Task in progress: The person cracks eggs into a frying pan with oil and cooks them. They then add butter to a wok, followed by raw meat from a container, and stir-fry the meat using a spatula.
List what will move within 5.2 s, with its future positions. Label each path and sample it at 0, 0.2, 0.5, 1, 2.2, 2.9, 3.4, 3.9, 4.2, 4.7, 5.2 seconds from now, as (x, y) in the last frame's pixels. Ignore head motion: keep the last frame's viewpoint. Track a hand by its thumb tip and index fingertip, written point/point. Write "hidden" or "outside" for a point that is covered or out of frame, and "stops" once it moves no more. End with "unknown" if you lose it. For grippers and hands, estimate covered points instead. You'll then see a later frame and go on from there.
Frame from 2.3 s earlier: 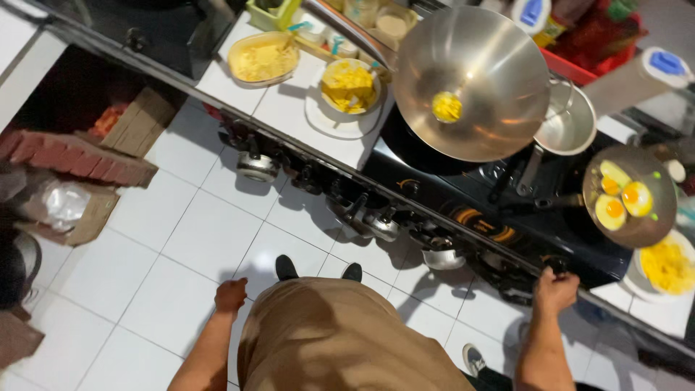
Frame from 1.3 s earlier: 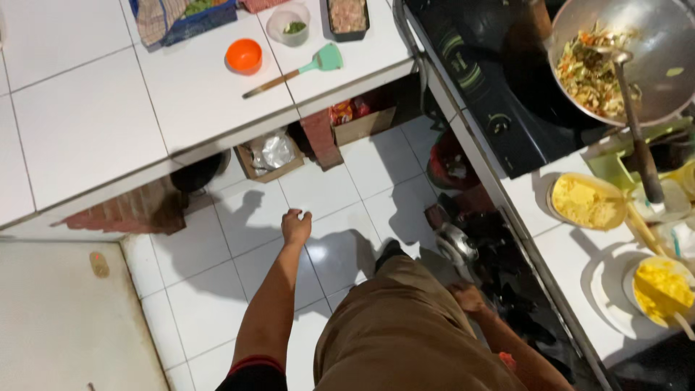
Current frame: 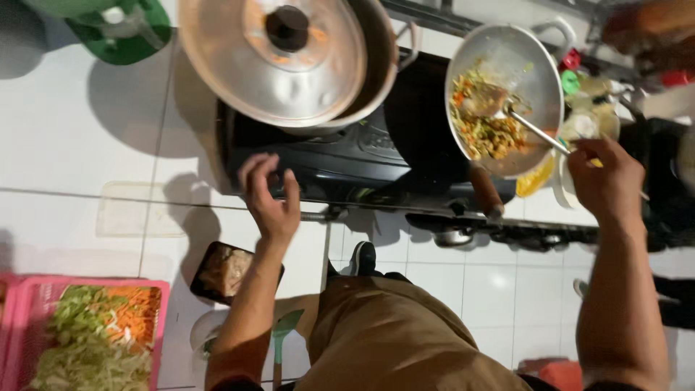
black tray of raw meat: (226, 272) (226, 272) (226, 272) (226, 272) (260, 260) (255, 242) (192, 367) outside (401, 304) (688, 328) outside
green spatula with wooden handle: (278, 353) (278, 353) (278, 353) (278, 353) (278, 353) (278, 353) (278, 353) (297, 306) (374, 259) (528, 355) outside
long metal wok spatula: (548, 139) (543, 125) (533, 116) (535, 116) (554, 122) (528, 100) (542, 110) (557, 122) stops
left hand: (286, 175)/(273, 161) (352, 251)/(343, 238) (298, 287)/(287, 277) (288, 316)/(277, 313) (237, 262)/(229, 265) (236, 239)/(219, 234) (196, 331)/(166, 305) outside (302, 332)/(279, 286) (478, 292)/(479, 268) (645, 239)/(649, 229)
right hand: (567, 161)/(571, 155) (539, 137)/(544, 122) (546, 125)/(548, 114) (557, 132)/(554, 135) (574, 144)/(569, 141) (542, 119)/(537, 118) (311, 300)/(292, 290) (285, 298)/(284, 289) (345, 256)/(339, 245) (511, 334)/(515, 331) (687, 347)/(681, 327)

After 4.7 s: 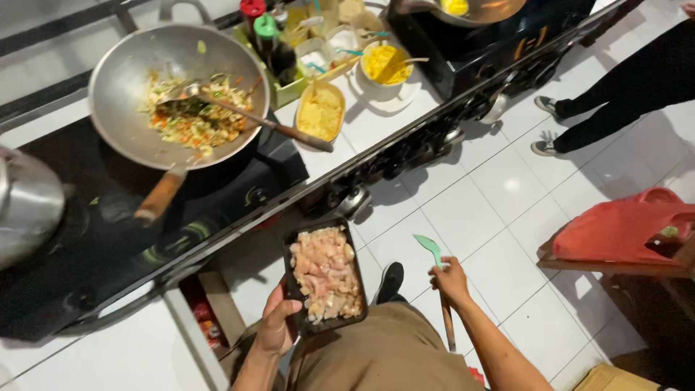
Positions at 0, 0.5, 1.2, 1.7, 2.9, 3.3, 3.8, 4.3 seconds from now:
black tray of raw meat: (325, 275) (427, 116) outside outside outside (436, 2) stops
green spatula with wooden handle: (442, 285) (603, 144) outside outside outside outside outside outside
left hand: (296, 302)/(304, 267) (403, 131)/(406, 118) (471, 0)/outside outside outside outside stops
right hand: (432, 268)/(438, 260) (556, 170)/(543, 154) outside outside outside outside outside outside

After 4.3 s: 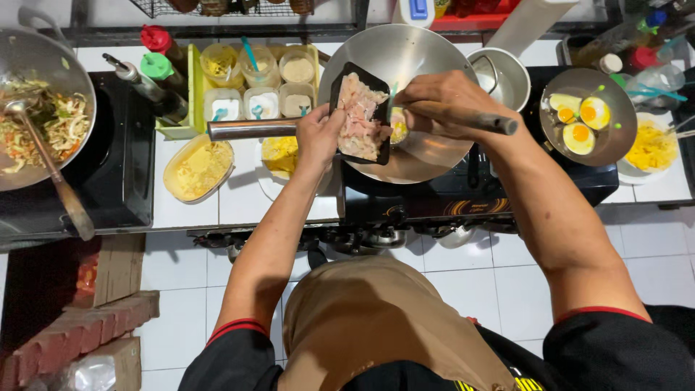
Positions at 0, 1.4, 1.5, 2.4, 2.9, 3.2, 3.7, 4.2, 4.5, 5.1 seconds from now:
black tray of raw meat: (362, 114) (361, 108) (355, 109) (351, 101) (342, 104) (323, 183) (152, 337) outside (20, 376) outside
green spatula with wooden handle: (447, 112) (448, 131) (466, 130) (465, 152) (482, 149) (491, 197) outside outside outside outside
left hand: (342, 112)/(342, 105) (345, 107)/(342, 99) (342, 106)/(340, 98) (338, 107)/(327, 96) (310, 120)/(319, 123) (294, 205)/(306, 201) (154, 358)/(156, 347) outside (31, 379)/(36, 372) outside
right hand: (409, 117)/(398, 106) (401, 128)/(400, 118) (413, 128)/(414, 117) (417, 136)/(414, 125) (449, 130)/(450, 122) (507, 179)/(502, 146) outside/(105, 383) outside outside outside

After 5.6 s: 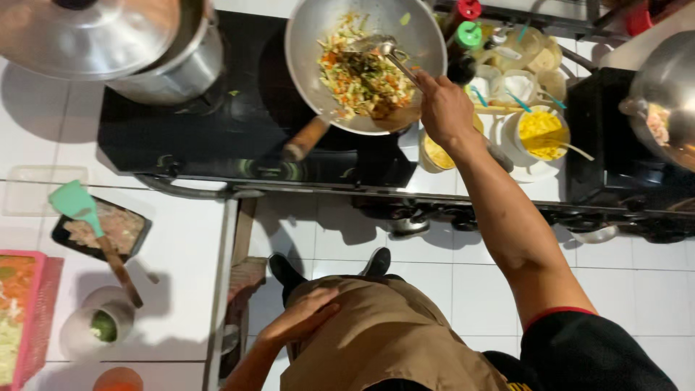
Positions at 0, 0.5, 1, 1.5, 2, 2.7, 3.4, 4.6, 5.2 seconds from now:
long metal wok spatula: (429, 92) (658, 146) outside outside outside outside outside outside outside
steel wok with long metal handle: (665, 103) (665, 103) (681, 129) (691, 130) outside outside outside outside outside
left hand: (334, 305)/(331, 285) (435, 258)/(434, 241) (624, 150)/(601, 118) (632, 152)/(621, 142) (643, 170)/(622, 140) (498, 267)/(485, 266) (631, 169)/(615, 153) (633, 176)/(602, 145) (628, 174)/(608, 152)
right hand: (427, 97)/(420, 81) (673, 179)/(687, 145) outside outside outside outside outside outside outside

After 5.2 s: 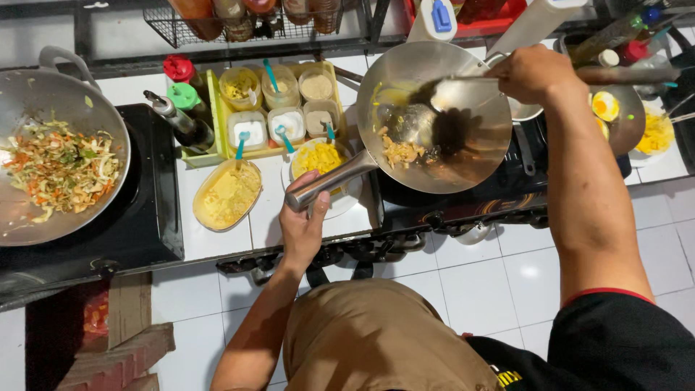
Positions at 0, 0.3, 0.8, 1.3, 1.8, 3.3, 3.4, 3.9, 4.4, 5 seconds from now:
long metal wok spatula: (532, 77) (537, 140) (536, 160) (486, 134) (493, 168) (569, 113) (523, 98) (507, 129) (499, 140) (490, 180)
steel wok with long metal handle: (434, 117) (430, 111) (433, 112) (433, 112) (434, 109) (435, 113) (434, 112) (431, 103) (428, 107) (425, 117)
left hand: (325, 196)/(313, 175) (323, 197)/(303, 173) (340, 219)/(313, 198) (358, 236)/(336, 210) (332, 179)/(315, 162) (312, 205)/(294, 182) (309, 205)/(296, 183) (307, 227)/(295, 208) (316, 211)/(303, 191) (284, 159)/(281, 149)
right hand: (498, 87)/(486, 80) (513, 146)/(485, 139) (508, 159)/(492, 140) (483, 135)/(474, 114) (480, 162)/(477, 160) (542, 107)/(542, 104) (507, 100)/(503, 96) (488, 128)/(465, 115) (494, 145)/(484, 125) (482, 176)/(478, 157)

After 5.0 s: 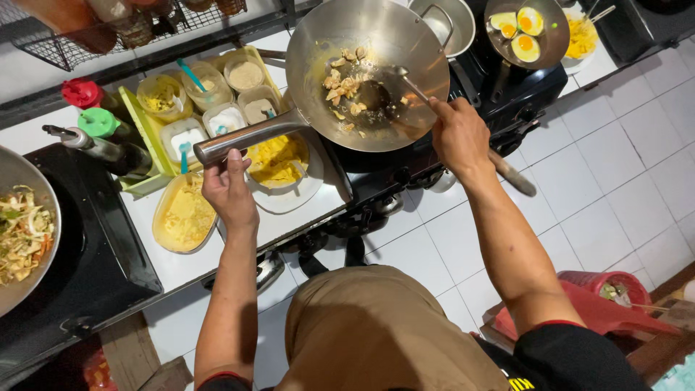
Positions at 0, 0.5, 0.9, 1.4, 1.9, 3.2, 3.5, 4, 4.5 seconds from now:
long metal wok spatula: (447, 119) (421, 123) (418, 126) (418, 126) (418, 126) (418, 126) (418, 126) (427, 86) (501, 107)
steel wok with long metal handle: (368, 74) (384, 69) (384, 69) (384, 69) (384, 69) (384, 69) (384, 69) (363, 65) (366, 67)
left hand: (237, 155)/(232, 146) (347, 267)/(336, 254) (325, 298)/(322, 307) (352, 308)/(348, 321) (355, 307)/(360, 318) (318, 300)/(313, 306) (313, 287)/(318, 291) (237, 139)/(211, 123) (284, 157)/(275, 151)
right hand: (439, 117)/(430, 100) (417, 121)/(412, 107) (548, 107)/(552, 99) (536, 126)/(540, 114) (531, 121)/(542, 115) (473, 197)/(469, 199) (493, 160)/(488, 165) (424, 94)/(406, 70) (477, 109)/(452, 93)

